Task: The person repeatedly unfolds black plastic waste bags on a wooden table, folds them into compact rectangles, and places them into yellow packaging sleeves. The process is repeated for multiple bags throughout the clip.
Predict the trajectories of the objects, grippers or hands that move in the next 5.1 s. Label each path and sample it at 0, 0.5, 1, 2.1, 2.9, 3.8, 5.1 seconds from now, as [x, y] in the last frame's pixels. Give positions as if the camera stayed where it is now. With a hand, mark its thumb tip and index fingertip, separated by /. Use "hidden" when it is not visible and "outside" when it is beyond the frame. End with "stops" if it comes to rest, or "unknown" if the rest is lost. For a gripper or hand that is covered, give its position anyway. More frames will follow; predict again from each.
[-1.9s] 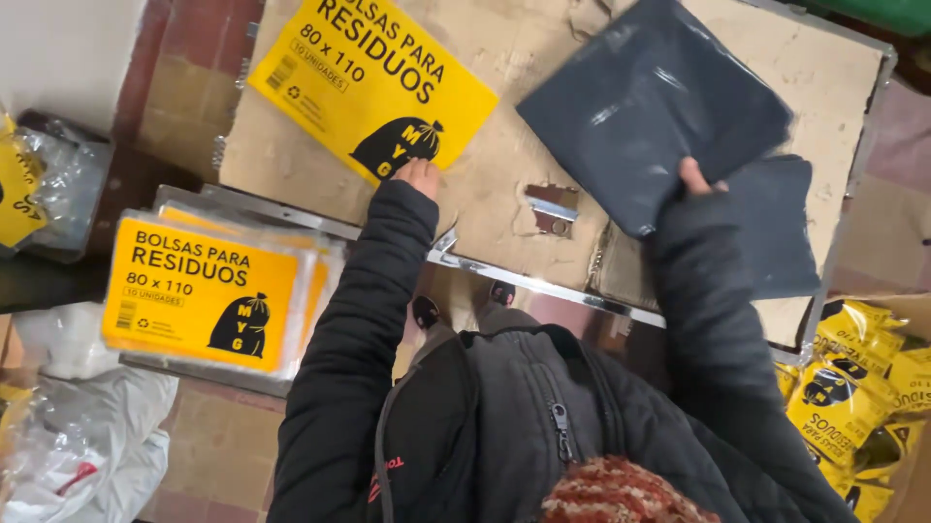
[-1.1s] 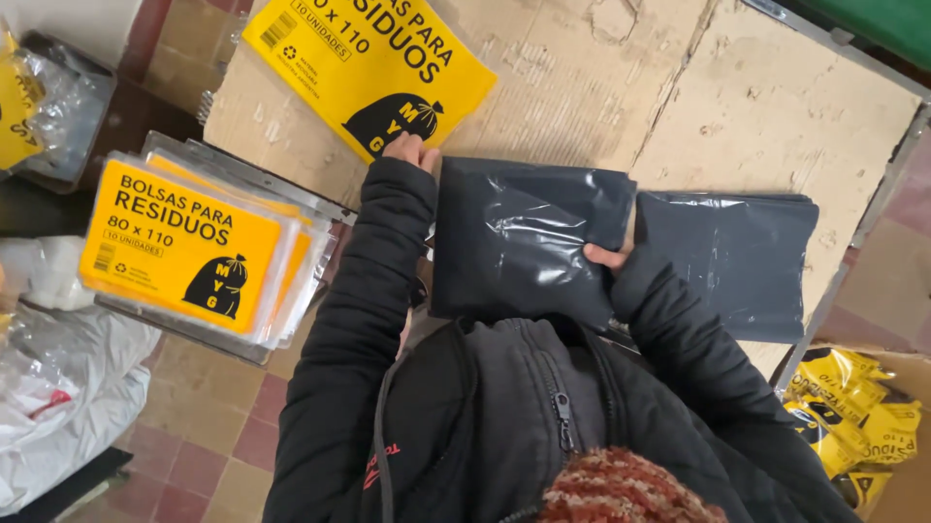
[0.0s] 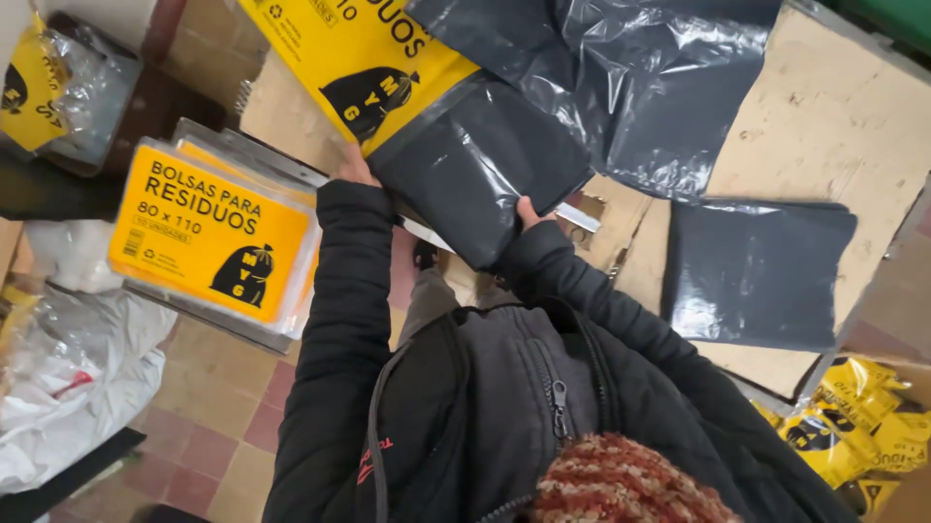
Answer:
yellow packaging sleeve: [356, 44] [422, 45] [423, 104] outside hidden hidden hidden
bundle of black waste bags: [480, 167] [459, 199] [440, 239] outside hidden hidden hidden
bundle of black waste bags: [640, 73] [640, 73] [640, 73] [640, 73] [640, 73] [603, 113] [559, 139]
folded black plastic bags: [756, 273] [756, 273] [756, 273] [756, 273] [744, 325] [807, 350] [807, 350]
left hand: [365, 166]/[350, 138] [368, 153]/[365, 119] [374, 234]/[371, 205] outside [458, 272]/[444, 299] [469, 192]/[511, 207] [392, 104]/[360, 39]
right hand: [516, 207]/[531, 191] [528, 130]/[525, 131] [517, 208]/[519, 211] outside [673, 257]/[698, 241] [712, 183]/[704, 158] [700, 231]/[708, 215]

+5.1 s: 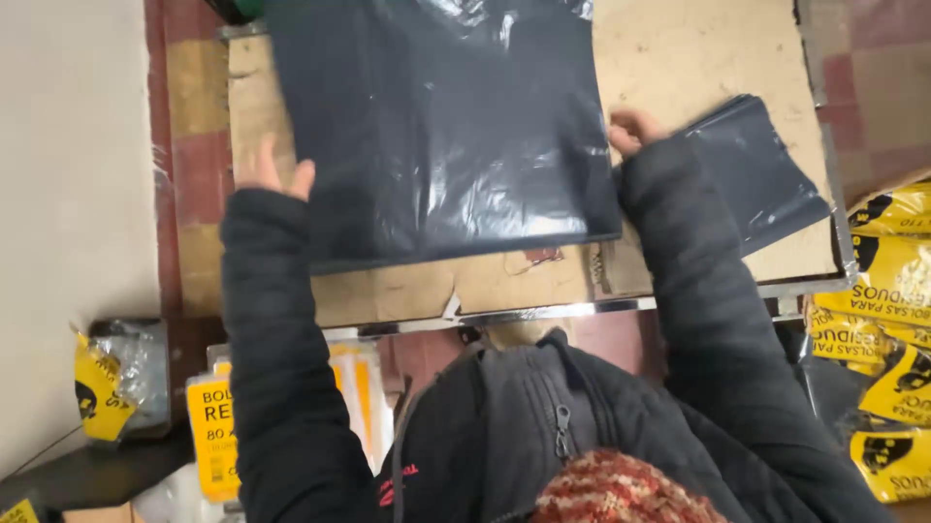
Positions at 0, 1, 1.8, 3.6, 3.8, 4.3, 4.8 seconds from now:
bundle of black waste bags: [448, 123] [458, 146] [445, 162] [449, 158] [448, 161] [456, 150] [460, 150]
left hand: [310, 168]/[264, 136] [445, 204]/[428, 171] [408, 107]/[390, 66] [254, 112]/[257, 104] [309, 220]/[311, 208] [441, 131]/[432, 95] [396, 97]/[387, 106]
right hand: [611, 128]/[612, 112] [515, 207]/[505, 171] [594, 6]/[590, 6] unknown

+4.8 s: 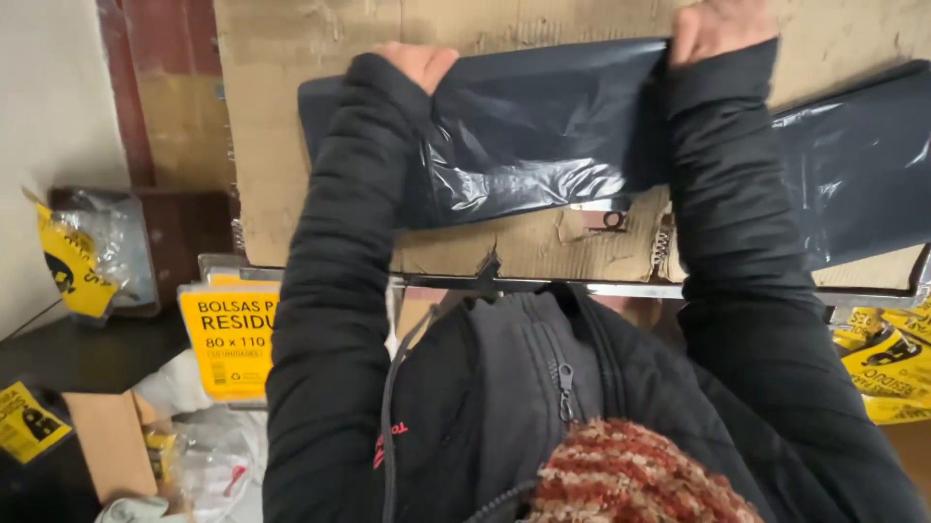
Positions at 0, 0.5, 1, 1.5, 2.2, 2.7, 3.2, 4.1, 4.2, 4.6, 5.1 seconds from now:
bundle of black waste bags: [516, 131] [488, 169] [528, 135] [519, 157] [544, 80] [521, 125] [564, 177] [484, 210] [487, 220] [451, 268] [530, 83]
yellow packaging sleeve: [247, 338] [247, 338] [247, 338] [247, 338] [247, 338] [247, 338] [247, 338] [254, 331] [265, 329] [264, 338] [409, 199]
left hand: [449, 58]/[435, 64] [341, 123]/[329, 133] [431, 188]/[388, 131] [454, 282]/[458, 272] [464, 82]/[448, 95] [515, 116]/[493, 67] [564, 157]/[542, 141] [364, 312]/[354, 310] [364, 312]/[360, 311] [331, 316]/[329, 313] [531, 246]/[516, 206]
right hand: [682, 27]/[685, 40] [649, 38]/[653, 51] [586, 124]/[603, 71] [513, 232]/[496, 204] [564, 160]/[582, 148] [598, 126]/[613, 107] [627, 144]/[619, 75] [531, 196]/[550, 169] [531, 196]/[544, 176] [490, 240]/[477, 215] [521, 160]/[525, 131]

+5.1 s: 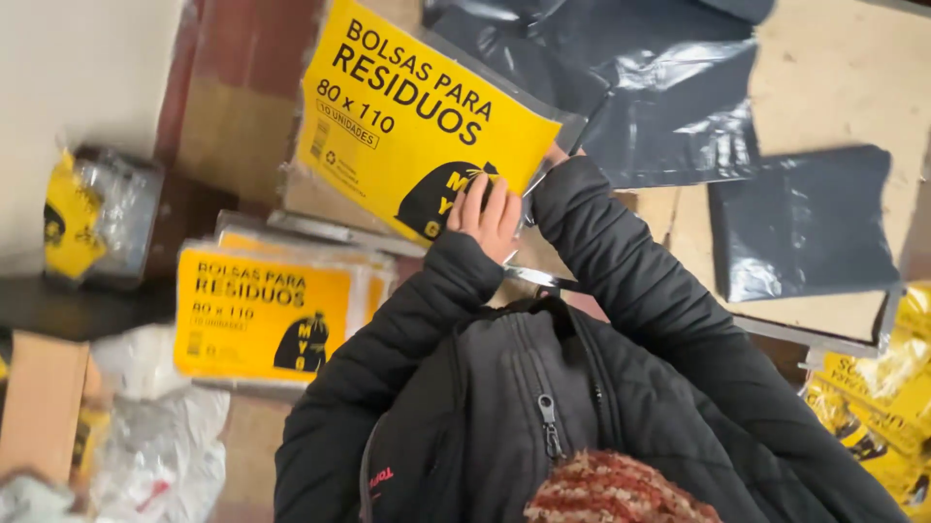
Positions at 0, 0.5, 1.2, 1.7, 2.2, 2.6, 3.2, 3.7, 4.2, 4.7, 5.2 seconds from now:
bundle of black waste bags: [531, 102] [699, 130] [506, 227] [501, 205] [460, 207] [468, 218] [545, 268] [729, 407] hidden hidden hidden
yellow packaging sleeve: [425, 128] [424, 86] [362, 95] [362, 88] [410, 75] [432, 71] [626, 258] outside hidden hidden hidden
bundle of black waste bags: [647, 80] [647, 80] [647, 80] [647, 80] [647, 80] [647, 80] [647, 80] [647, 80] [647, 80] [532, 33] [541, 44]
left hand: [516, 235]/[508, 192] [463, 197]/[457, 177] [408, 165]/[392, 176] [396, 174]/[387, 162] [379, 180]/[374, 174] [400, 199]/[401, 180] [443, 260]/[459, 252] [709, 445]/[732, 454] [567, 263]/[552, 276] [457, 268]/[458, 284] [472, 202]/[507, 226]
right hand: [515, 167]/[521, 145] [721, 187]/[738, 177] [565, 238]/[563, 230] [559, 210]/[554, 198] [537, 224]/[538, 228] [531, 148]/[535, 156] [653, 251]/[646, 260] [762, 414]/[815, 366] [921, 312]/[930, 293] [679, 40]/[710, 7] [665, 102]/[669, 93]

